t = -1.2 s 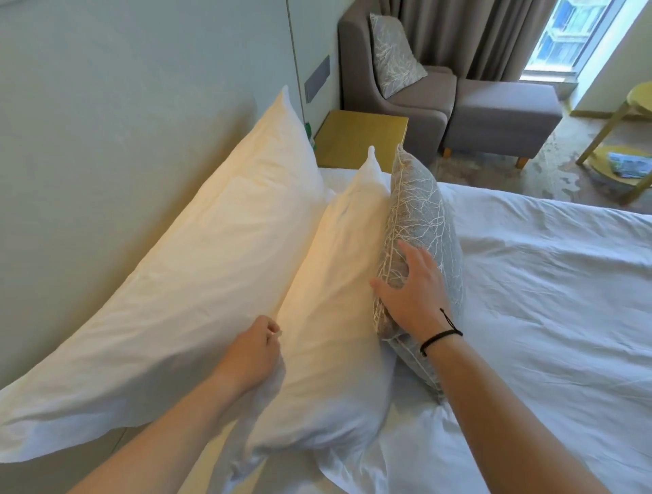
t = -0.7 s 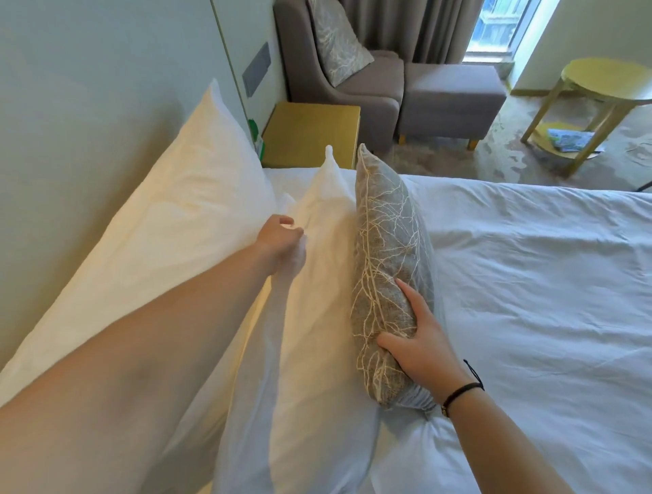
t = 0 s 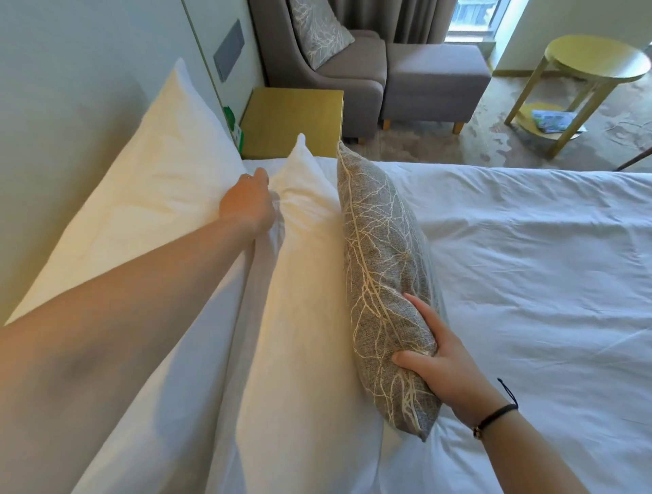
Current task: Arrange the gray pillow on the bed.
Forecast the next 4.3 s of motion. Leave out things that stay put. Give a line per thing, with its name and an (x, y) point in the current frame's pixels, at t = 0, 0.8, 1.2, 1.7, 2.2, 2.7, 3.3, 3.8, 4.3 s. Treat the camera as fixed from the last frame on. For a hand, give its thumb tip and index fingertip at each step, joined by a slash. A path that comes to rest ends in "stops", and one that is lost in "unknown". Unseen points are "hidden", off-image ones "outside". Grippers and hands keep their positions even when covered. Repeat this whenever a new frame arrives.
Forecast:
gray branch-patterned pillow: (387, 285) (407, 354) (390, 361) (342, 337) (355, 356) (362, 389) (367, 403) (367, 412) (364, 432)
smaller white pillow: (301, 331) (277, 314) (277, 314) (277, 314) (255, 351) (252, 382) (232, 427) (226, 461) (226, 461)
large white pillow: (143, 239) (143, 239) (143, 239) (143, 239) (143, 239) (143, 239) (143, 239) (81, 392) (33, 443)
left hand: (265, 198)/(264, 186) (375, 355)/(358, 366) (347, 339)/(325, 383) (311, 323)/(284, 369) outside outside outside outside outside
right hand: (395, 363)/(400, 298) (352, 443)/(361, 379) (419, 356)/(436, 336) (362, 322)/(366, 313) (341, 368)/(377, 328) (278, 461)/(354, 346) (279, 476)/(360, 354) (276, 470)/(363, 356) outside/(362, 364)

